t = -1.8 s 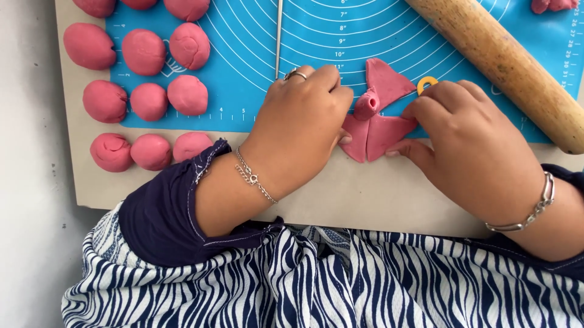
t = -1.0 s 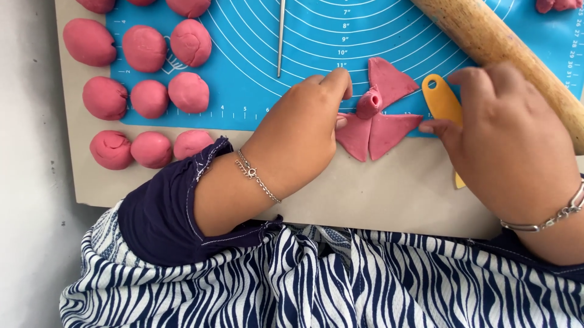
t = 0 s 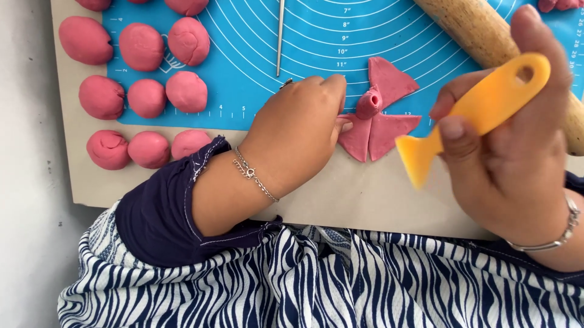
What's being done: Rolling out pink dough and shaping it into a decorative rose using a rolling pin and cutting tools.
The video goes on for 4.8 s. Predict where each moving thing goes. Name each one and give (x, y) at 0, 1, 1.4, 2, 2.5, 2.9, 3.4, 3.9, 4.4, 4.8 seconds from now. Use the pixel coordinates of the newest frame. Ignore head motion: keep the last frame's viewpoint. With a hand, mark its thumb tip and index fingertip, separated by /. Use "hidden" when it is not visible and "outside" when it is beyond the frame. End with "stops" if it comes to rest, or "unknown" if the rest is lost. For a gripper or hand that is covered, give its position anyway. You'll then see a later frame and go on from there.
yellow plastic scraper: (474, 111) (416, 157) (402, 164) (484, 124) (462, 147) (426, 189) (426, 189) (426, 189) (426, 189) (450, 150)
wooden rolling pin: (491, 40) (491, 40) (491, 40) (491, 40) (481, 29) (525, 42) stops
left hand: (345, 121)/(329, 115) (344, 119)/(327, 115) (342, 119)/(328, 116) (348, 131)/(332, 118) (336, 116)/(339, 106) (343, 120)/(336, 110) (345, 120)/(337, 111) (344, 118)/(336, 111) (335, 113)/(329, 107) (334, 118)/(305, 88)
right hand: (451, 114)/(510, 35) (386, 184)/(430, 146) (385, 190)/(413, 154) (513, 82)/(494, 98) (452, 104)/(476, 84) (396, 134)/(412, 122) (400, 119)/(422, 118) (407, 109)/(424, 113) (418, 106)/(436, 105) (443, 92)/(493, 74)

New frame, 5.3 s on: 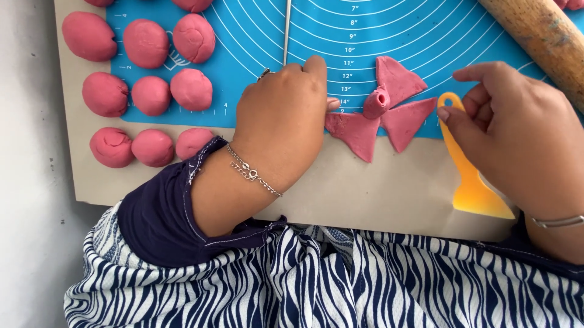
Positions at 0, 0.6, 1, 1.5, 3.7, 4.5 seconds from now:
yellow plastic scraper: (461, 157) (467, 113) (467, 121) (438, 152) (456, 130) (456, 130)
thin metal rod: (287, 30) (287, 30) (287, 30) (287, 30) (287, 30) (309, 25)
wooden rolling pin: (545, 39) (545, 39) (545, 39) (545, 39) (528, 22) (522, 31)
left hand: (335, 102)/(310, 92) (350, 128)/(317, 99) (351, 129)/(318, 99) (351, 128)/(318, 99) (356, 129)/(317, 97) (262, 32)/(272, 26)
right hand: (451, 107)/(462, 84) (522, 76)/(470, 106) (525, 89)/(475, 114) (493, 104)/(455, 130) (581, 5)/outside (479, 48)/outside

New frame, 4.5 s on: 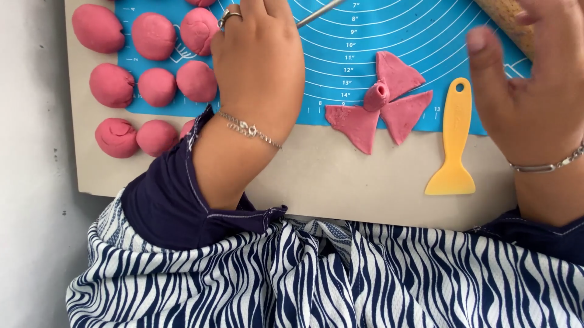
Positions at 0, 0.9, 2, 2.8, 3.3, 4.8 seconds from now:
thin metal rod: (310, 18) (365, 112) (365, 113) (365, 116) (363, 117) (356, 120)
left hand: (265, 25)/(275, 20) (341, 67)/(341, 87) (323, 80)/(331, 94) (320, 82)/(332, 98) (319, 83)/(331, 97) (331, 91)/(330, 85)
right hand: (472, 40)/outside (394, 155)/(385, 129) (406, 149)/(385, 131) (391, 145)/(385, 137) (396, 147)/(383, 141) (390, 150)/(370, 142)

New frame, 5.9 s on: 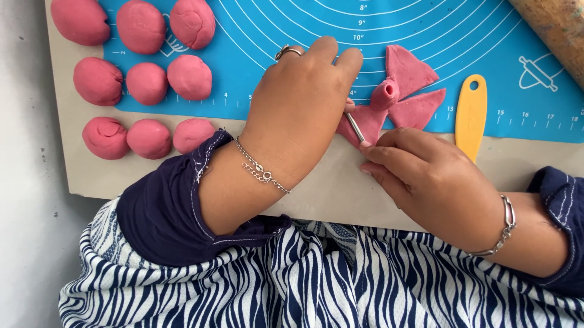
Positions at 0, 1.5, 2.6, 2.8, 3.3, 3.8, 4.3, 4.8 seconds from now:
thin metal rod: (355, 127) (378, 119) (362, 125) (363, 130) (354, 127) (352, 128) (346, 131) (346, 130)
left hand: (338, 94)/(337, 78) (352, 93)/(338, 86) (324, 84)/(336, 90) (344, 91)/(337, 88) (331, 87)/(334, 91) (322, 83)/(333, 79) (314, 81)/(328, 85) (321, 86)/(331, 83)
right hand: (368, 166)/(368, 154) (409, 139)/(399, 132) (401, 156)/(383, 150) (389, 160)/(380, 137) (388, 161)/(370, 148) (368, 167)/(366, 150) (358, 180)/(354, 152) (364, 176)/(356, 148)

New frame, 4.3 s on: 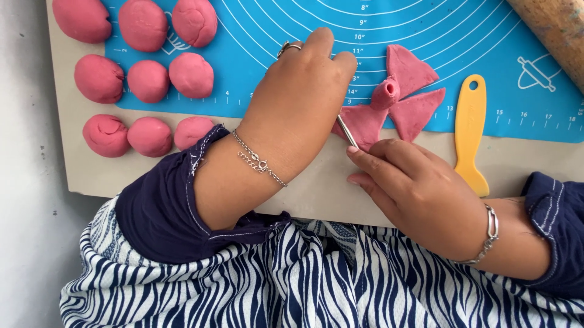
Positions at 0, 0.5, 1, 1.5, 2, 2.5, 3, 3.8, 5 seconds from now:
thin metal rod: (347, 131) (346, 131) (339, 133) (338, 141) (334, 149) (368, 131) (379, 113) (376, 116) (366, 124)
left hand: (314, 81)/(329, 85) (322, 87)/(331, 83) (311, 80)/(326, 85) (314, 82)/(325, 88) (311, 91)/(318, 98) (324, 80)/(330, 93) (330, 85)/(335, 95) (322, 93)/(332, 100) (338, 95)/(333, 104)
right hand: (358, 180)/(355, 152) (365, 176)/(356, 148) (348, 180)/(342, 157) (351, 172)/(345, 173) (352, 178)/(341, 177) (385, 153)/(386, 141) (411, 127)/(415, 127) (424, 133)/(406, 132) (404, 145)/(390, 136)

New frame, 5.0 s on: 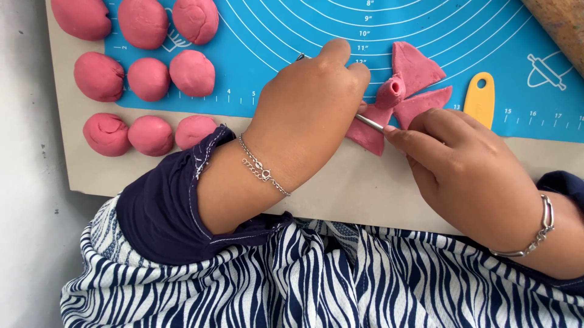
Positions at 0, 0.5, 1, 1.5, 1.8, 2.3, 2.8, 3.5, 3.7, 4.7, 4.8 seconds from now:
thin metal rod: (370, 123) (370, 128) (371, 131) (369, 135) (368, 137) (366, 137) (363, 140) (358, 150) (351, 148) (373, 131) (371, 133)
left hand: (342, 93)/(337, 103) (349, 102)/(336, 103) (352, 103)/(334, 108) (335, 101)/(334, 107) (330, 103)/(333, 109) (332, 105)/(333, 108) (326, 108)/(330, 108) (305, 124)/(322, 124) (302, 127)/(320, 129) (365, 111)/(333, 111) (361, 113)/(330, 117)
right hand: (409, 145)/(395, 136) (409, 145)/(392, 140) (413, 149)/(401, 157) (401, 159)/(395, 155) (405, 160)/(392, 157) (404, 156)/(400, 159) (397, 161)/(391, 165) (381, 172)/(378, 161) (379, 175)/(374, 166) (400, 146)/(395, 151) (405, 149)/(391, 154)

